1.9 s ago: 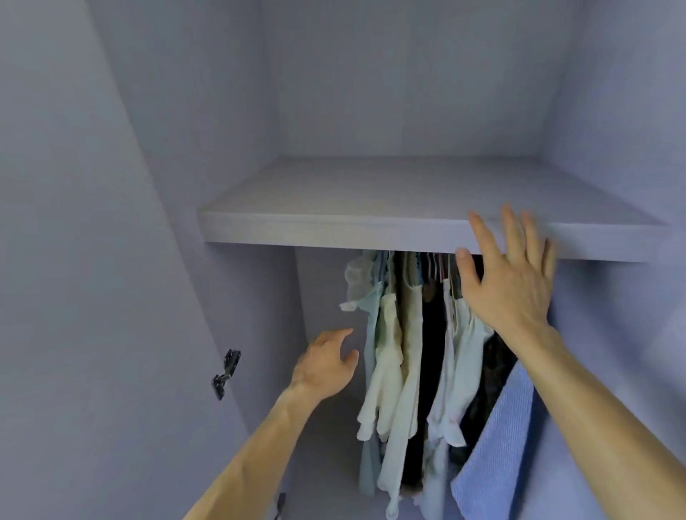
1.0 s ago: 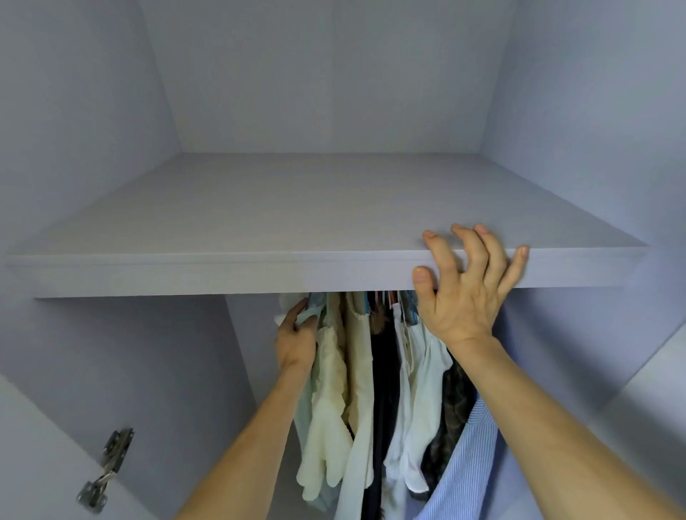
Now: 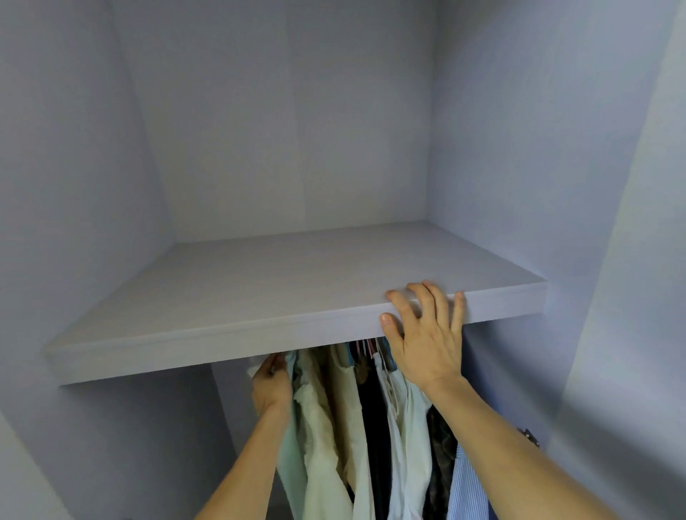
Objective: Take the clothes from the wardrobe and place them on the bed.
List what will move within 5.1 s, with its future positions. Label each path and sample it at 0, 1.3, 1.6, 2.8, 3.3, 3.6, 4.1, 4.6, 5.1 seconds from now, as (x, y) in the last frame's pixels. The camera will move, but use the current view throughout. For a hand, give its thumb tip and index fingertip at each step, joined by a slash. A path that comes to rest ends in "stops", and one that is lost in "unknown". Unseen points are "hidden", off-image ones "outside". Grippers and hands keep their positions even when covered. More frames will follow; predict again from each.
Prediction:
light blue top on purple hanger: (290, 456) (299, 487) (290, 483) outside hidden hidden hidden hidden hidden
left hand: (278, 357)/(278, 353) (280, 378)/(281, 368) (263, 388)/(267, 376) outside unknown
right hand: (390, 313)/(395, 295) (318, 396)/(317, 390) (321, 388)/(320, 384) outside unknown

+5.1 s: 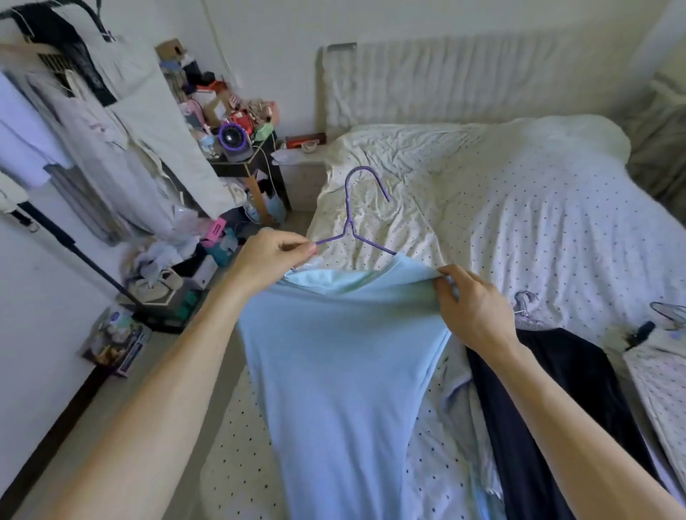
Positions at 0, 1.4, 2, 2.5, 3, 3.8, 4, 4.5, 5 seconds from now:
light blue top on purple hanger: (343, 370) (352, 372) (382, 377) stops
left hand: (314, 246)/(319, 254) (331, 416)/(330, 401) (605, 481)/(593, 456) unknown
right hand: (442, 277)/(437, 273) (376, 418)/(378, 415) outside unknown

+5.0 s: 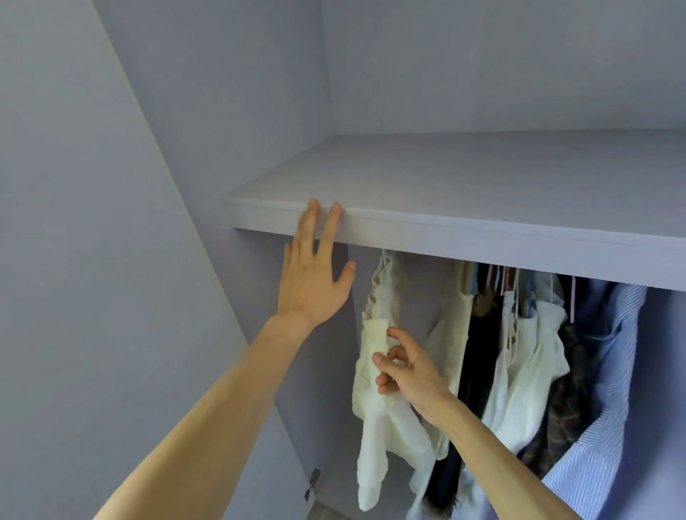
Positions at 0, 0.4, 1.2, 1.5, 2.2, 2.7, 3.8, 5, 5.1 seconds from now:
cream ruffled top on mint hanger: (381, 397) (328, 464) hidden hidden hidden hidden hidden hidden hidden
left hand: (353, 260)/(336, 208) (298, 431)/(307, 429) unknown
right hand: (374, 355)/(381, 330) (301, 519)/(299, 487) unknown

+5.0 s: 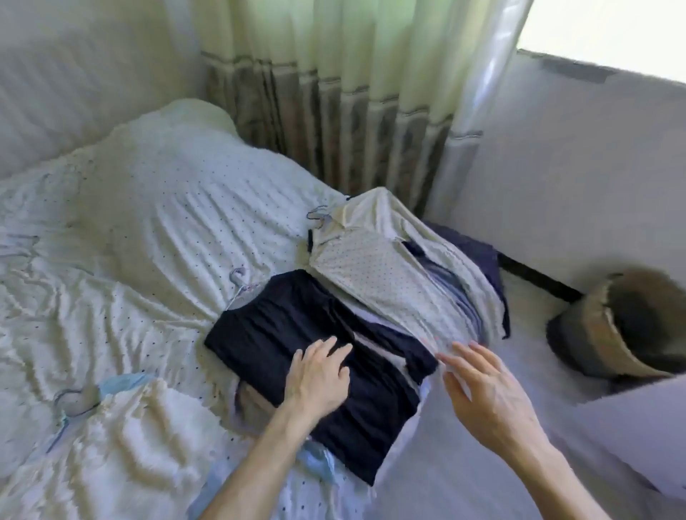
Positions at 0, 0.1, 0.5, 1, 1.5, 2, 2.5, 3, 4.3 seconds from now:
white long-sleeve top on blue hanger: hidden hidden hidden hidden hidden outside outside outside (598, 433)
left hand: (346, 363)/(350, 338) (407, 351)/(410, 327) outside outside unknown
right hand: (447, 379)/(440, 357) (520, 388)/(513, 365) outside outside unknown

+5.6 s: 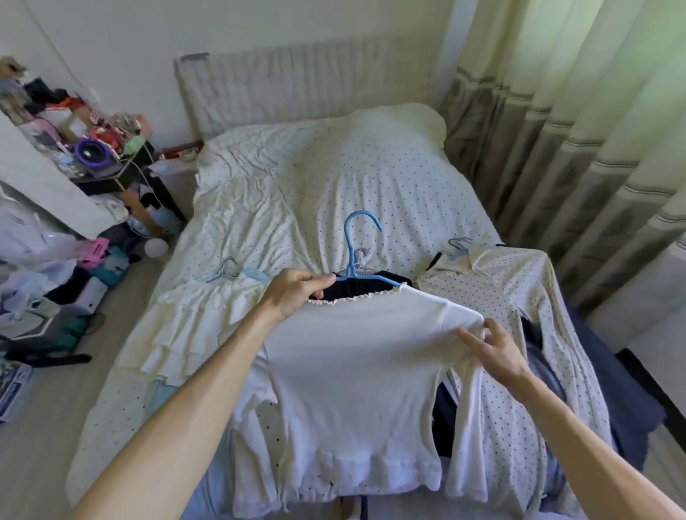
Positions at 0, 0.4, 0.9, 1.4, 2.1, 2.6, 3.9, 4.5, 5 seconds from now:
white long-sleeve top on blue hanger: (359, 381) (355, 290) (353, 284) (344, 273) (348, 322) (370, 354) (387, 340) hidden hidden
left hand: (335, 276)/(320, 301) (336, 230)/(328, 244) (339, 273)/(343, 270) (315, 304)/(309, 295) (285, 415)/(278, 419) (355, 431)/(337, 407) (386, 439)/(387, 428) outside unknown
right hand: (457, 330)/(468, 335) (438, 257)/(438, 268) (403, 287)/(416, 281) (409, 335)/(431, 345) (447, 418)/(452, 418) (447, 466)/(444, 464) (433, 495)/(425, 483) unknown

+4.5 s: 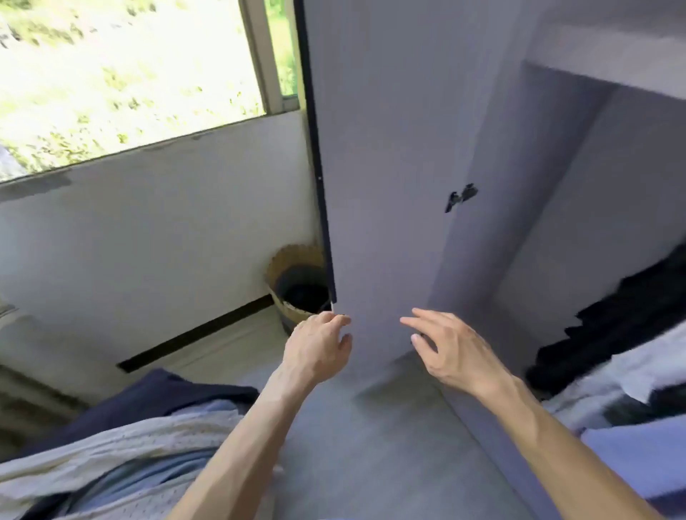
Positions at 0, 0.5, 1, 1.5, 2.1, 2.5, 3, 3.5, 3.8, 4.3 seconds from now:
black fur-trimmed top on pink hanger: (600, 327) (600, 327) (600, 327) (630, 317) (609, 284) (541, 289) (390, 360) (301, 419) outside outside
left hand: (347, 332)/(350, 318) (553, 180)/(572, 162) outside outside outside (607, 203)/(603, 214) (416, 301)/(423, 310) (224, 438)/(241, 441) outside outside
right hand: (416, 336)/(404, 318) (640, 287)/(639, 260) outside outside outside (580, 268)/(597, 240) (450, 328)/(450, 310) (313, 363)/(293, 331) (207, 427)/(213, 420) outside

